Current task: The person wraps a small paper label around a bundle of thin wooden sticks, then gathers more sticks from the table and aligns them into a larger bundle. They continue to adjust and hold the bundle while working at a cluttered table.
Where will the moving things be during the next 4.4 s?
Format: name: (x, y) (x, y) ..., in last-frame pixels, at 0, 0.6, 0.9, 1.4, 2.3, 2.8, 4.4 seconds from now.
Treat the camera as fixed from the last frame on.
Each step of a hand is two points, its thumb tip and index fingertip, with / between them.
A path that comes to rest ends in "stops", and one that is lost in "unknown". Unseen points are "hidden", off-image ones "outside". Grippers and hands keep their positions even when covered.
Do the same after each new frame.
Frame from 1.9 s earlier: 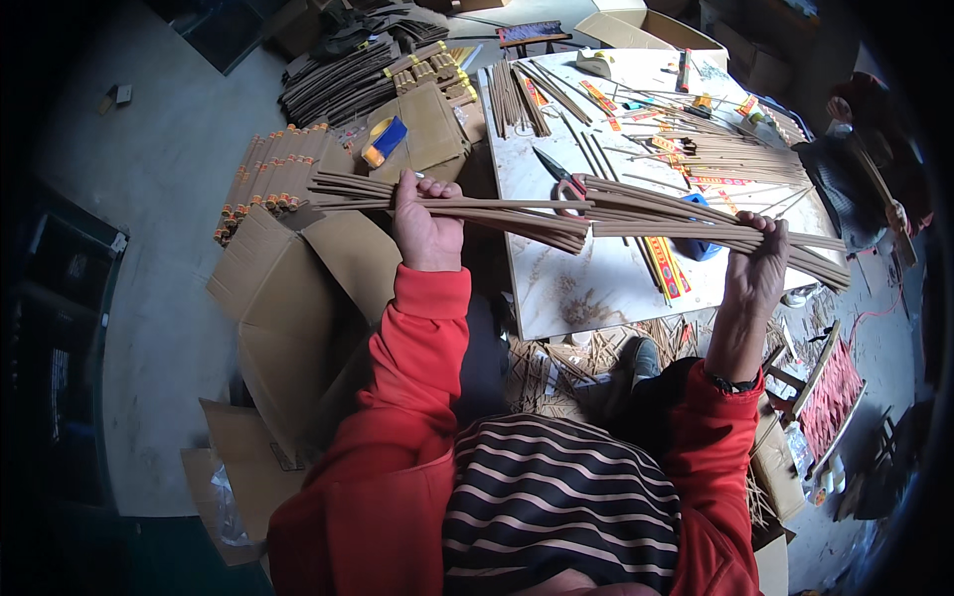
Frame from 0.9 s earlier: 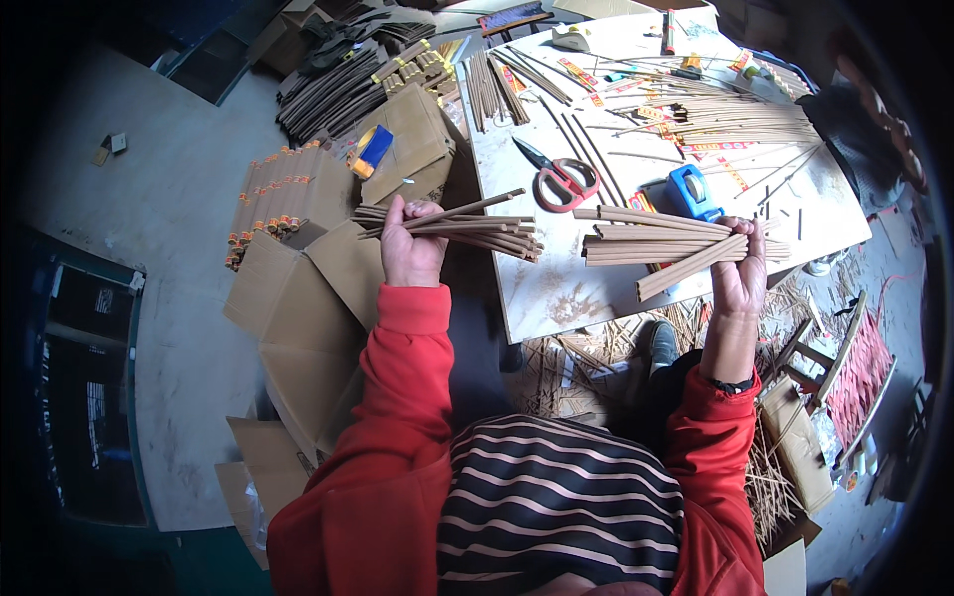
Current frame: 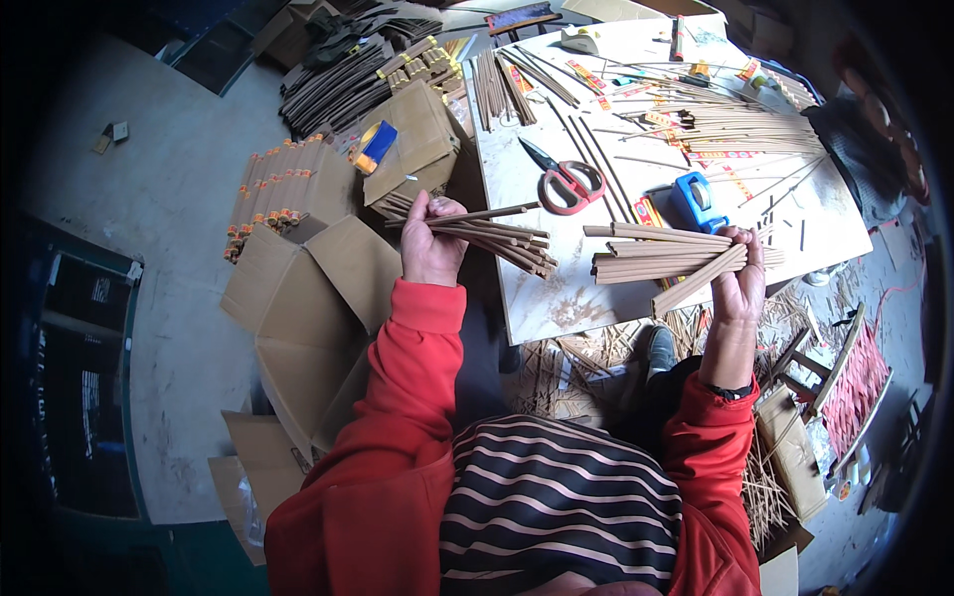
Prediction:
bundle of thin wooden sticks: (459, 228) (446, 237) (383, 253) (357, 255) (364, 249) (286, 222) (461, 259)
bundle of thin wooden sticks: (689, 258) (685, 260) (693, 263) (689, 257) (689, 258) (690, 256) (675, 282)
left hand: (421, 190)/(427, 208) (407, 184)/(413, 202) (338, 201)/(347, 217) (321, 221)/(328, 235) (322, 248)/(328, 252) (296, 201)/(303, 211) (454, 226)/(463, 218)
right hand: (753, 231)/(750, 241) (758, 228)/(753, 237) (759, 230)/(758, 239) (757, 227)/(756, 236) (756, 228)/(755, 237) (757, 229)/(753, 241) (707, 216)/(701, 225)

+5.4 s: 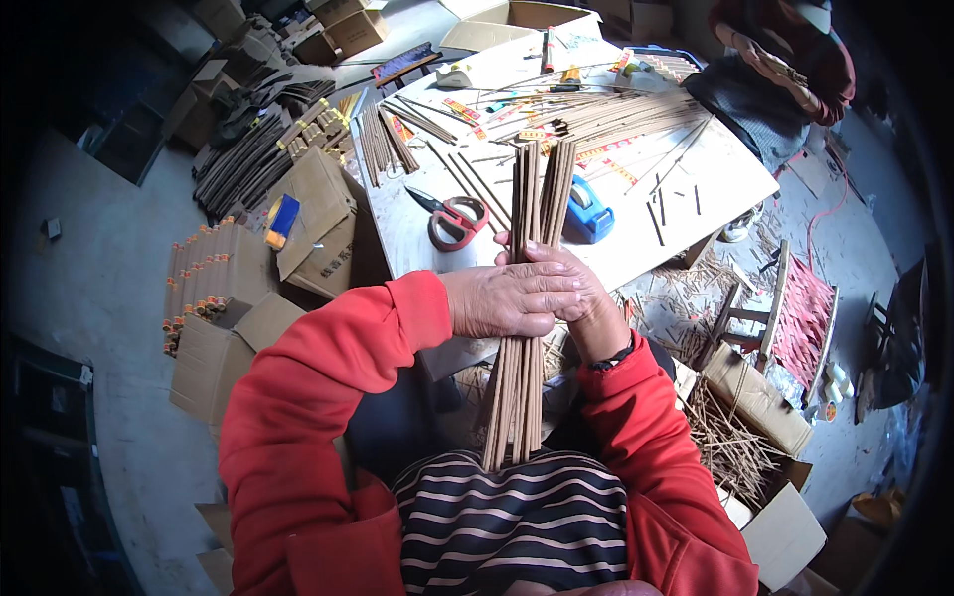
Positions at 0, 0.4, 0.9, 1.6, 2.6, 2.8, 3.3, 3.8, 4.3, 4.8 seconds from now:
bundle of thin wooden sticks: (516, 305) (534, 293) (439, 163) (396, 234) (399, 295) (403, 325) (399, 341) (403, 345) (390, 357) (394, 362)
bundle of thin wooden sticks: (540, 291) (556, 271) hidden hidden hidden hidden hidden hidden hidden hidden
left hand: (530, 320)/(539, 319) (509, 296)/(553, 262) (486, 248)/(466, 197) (448, 250)/(423, 205) (393, 268)/(395, 251) (388, 275)/(398, 257) (380, 289)/(384, 281) (390, 300)/(387, 290) (380, 314)/(384, 300) (377, 307)/(381, 303)
right hand: (529, 241)/(503, 247) (540, 237)/(525, 231) (385, 206)/(390, 177) (367, 275)/(366, 233) (438, 373)/(444, 350) (413, 405)/(408, 379) (433, 417)/(438, 395) (445, 424)/(454, 403) (405, 439)/(411, 421) (428, 454)/(433, 437)

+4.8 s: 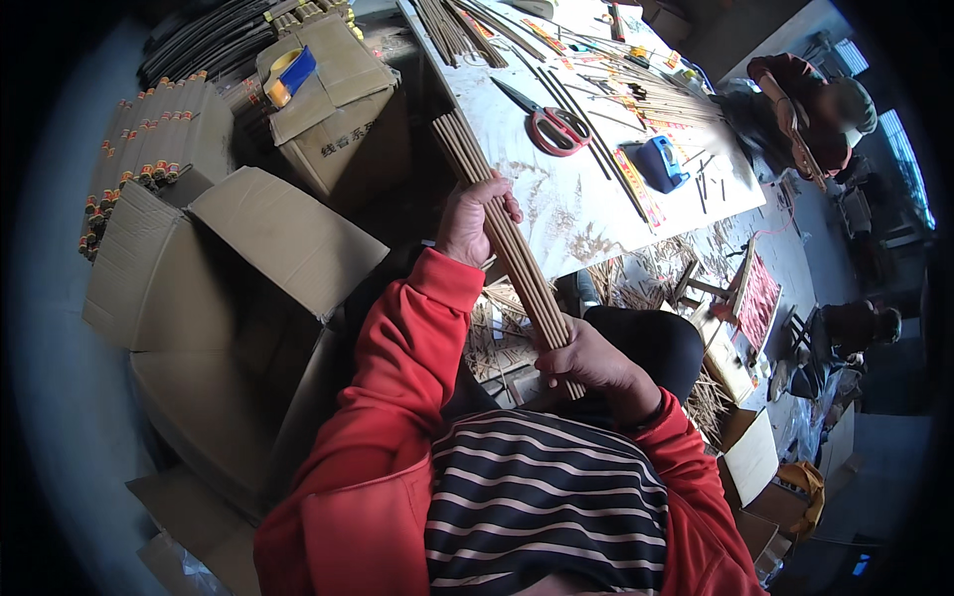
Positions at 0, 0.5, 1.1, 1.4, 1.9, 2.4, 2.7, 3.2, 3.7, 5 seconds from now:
left hand: (504, 182)/(500, 180) (499, 170)/(502, 174) (477, 160)/(474, 161) (505, 182)/(502, 183) (492, 178)/(522, 182) (486, 191)/(527, 174) (503, 185)/(500, 175) (520, 201)/(516, 184) (518, 204)/(511, 195) (506, 192)/(506, 177)
right hand: (539, 364)/(538, 345) (536, 357)/(531, 340) (536, 367)/(536, 349) (542, 341)/(555, 324) (559, 339)/(527, 329) (569, 341)/(527, 328) (527, 353)/(525, 333) (524, 352)/(522, 333) (521, 339)/(526, 315) (528, 357)/(531, 342)

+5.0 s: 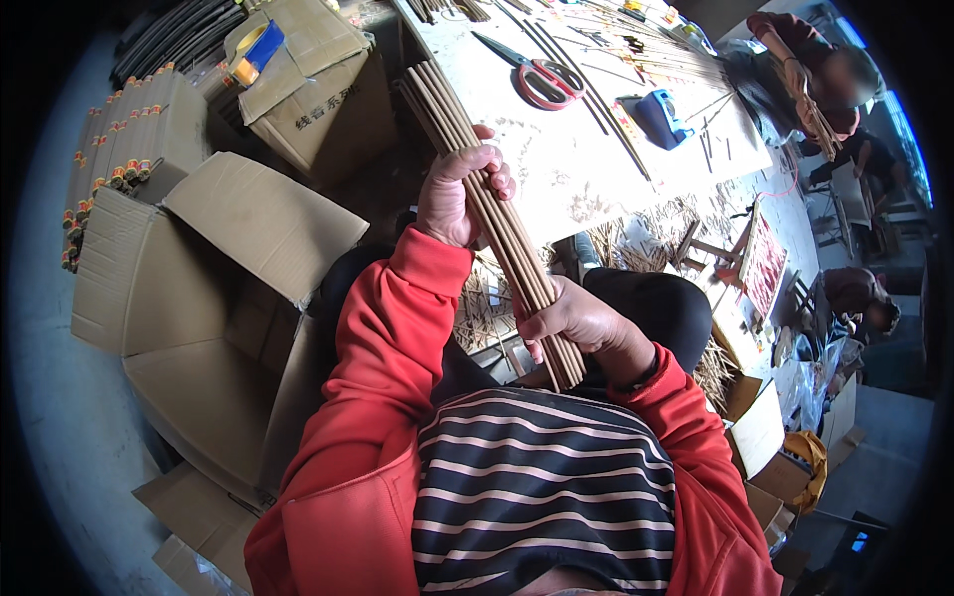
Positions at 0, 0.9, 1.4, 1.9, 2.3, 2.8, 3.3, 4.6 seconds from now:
bundle of thin wooden sticks: (499, 223) (501, 222) (494, 208) (496, 206) (479, 193) (494, 191) (512, 189) (492, 190)
left hand: (487, 152)/(488, 135) (494, 152)/(487, 141) (503, 163)/(492, 156) (509, 161)/(502, 155) (487, 149)/(476, 151) (491, 141)/(487, 149) (499, 131)/(502, 145) (479, 128)/(474, 150)
right hand: (521, 336)/(524, 318) (513, 321)/(517, 306) (517, 307)/(521, 283) (525, 311)/(519, 287) (530, 260)/(546, 245) (548, 249)/(557, 245) (567, 229)/(564, 236) (572, 213)/(570, 219)

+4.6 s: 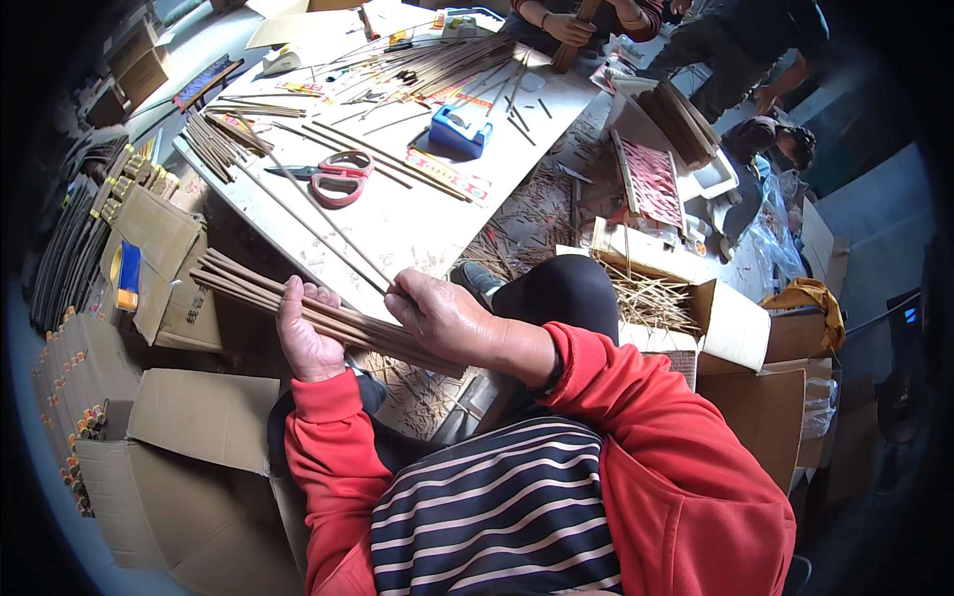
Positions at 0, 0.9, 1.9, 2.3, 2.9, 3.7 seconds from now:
bundle of thin wooden sticks: (331, 317) (326, 313) (331, 322) (229, 243) (314, 203) (301, 192)
few thin wooden sticks: (331, 238) (325, 287) hidden hidden hidden hidden
left hand: (290, 276)/(298, 294) (291, 279)/(307, 274) (303, 284)/(297, 265) (287, 239)/(246, 184) (378, 222)/(355, 191) (356, 207)/(348, 211)
right hand: (392, 302)/(400, 302) (398, 339)/(387, 302) (414, 398)/(403, 372) (361, 337)/(356, 301) (347, 275)/(334, 237) (347, 283)/(336, 243)

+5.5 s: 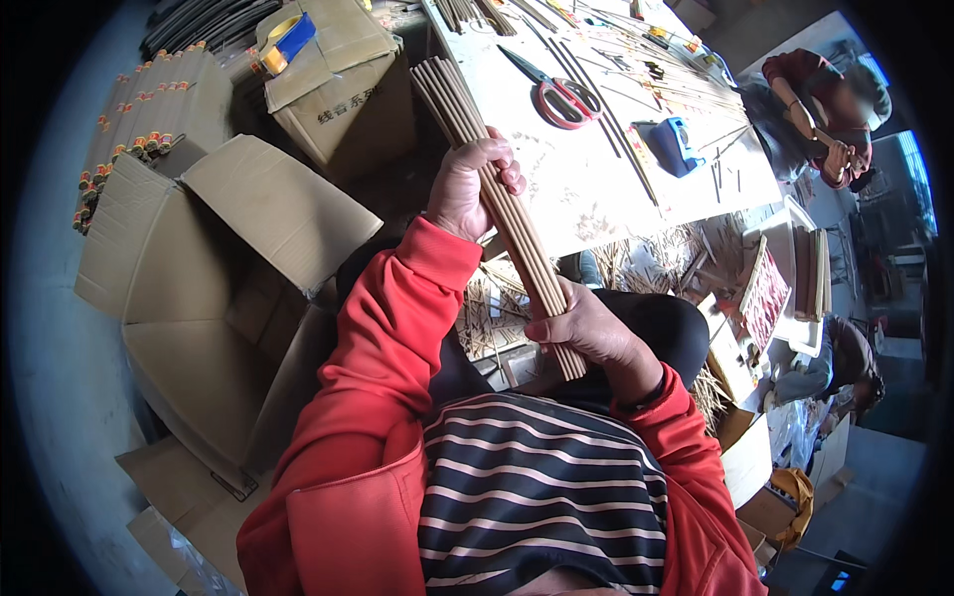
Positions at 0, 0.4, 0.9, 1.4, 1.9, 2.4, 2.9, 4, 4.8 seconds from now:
bundle of thin wooden sticks: (502, 212) (510, 214) (506, 213) (502, 206) (506, 199) (509, 202) (513, 199) (496, 182) (501, 194)
left hand: (500, 143)/(495, 139) (513, 147)/(507, 144) (519, 161)/(511, 153) (523, 176)/(515, 170) (524, 168)/(518, 161) (520, 164)/(522, 158) (536, 178)/(531, 183) (513, 151)/(512, 165) (510, 161)/(502, 171)
right hand: (528, 330)/(530, 305) (529, 331)/(528, 307) (515, 314)/(519, 299) (523, 297)/(533, 282) (519, 302)/(521, 287) (517, 307)/(516, 303) (521, 296)/(521, 281) (534, 266)/(546, 253) (674, 169)/(665, 178)

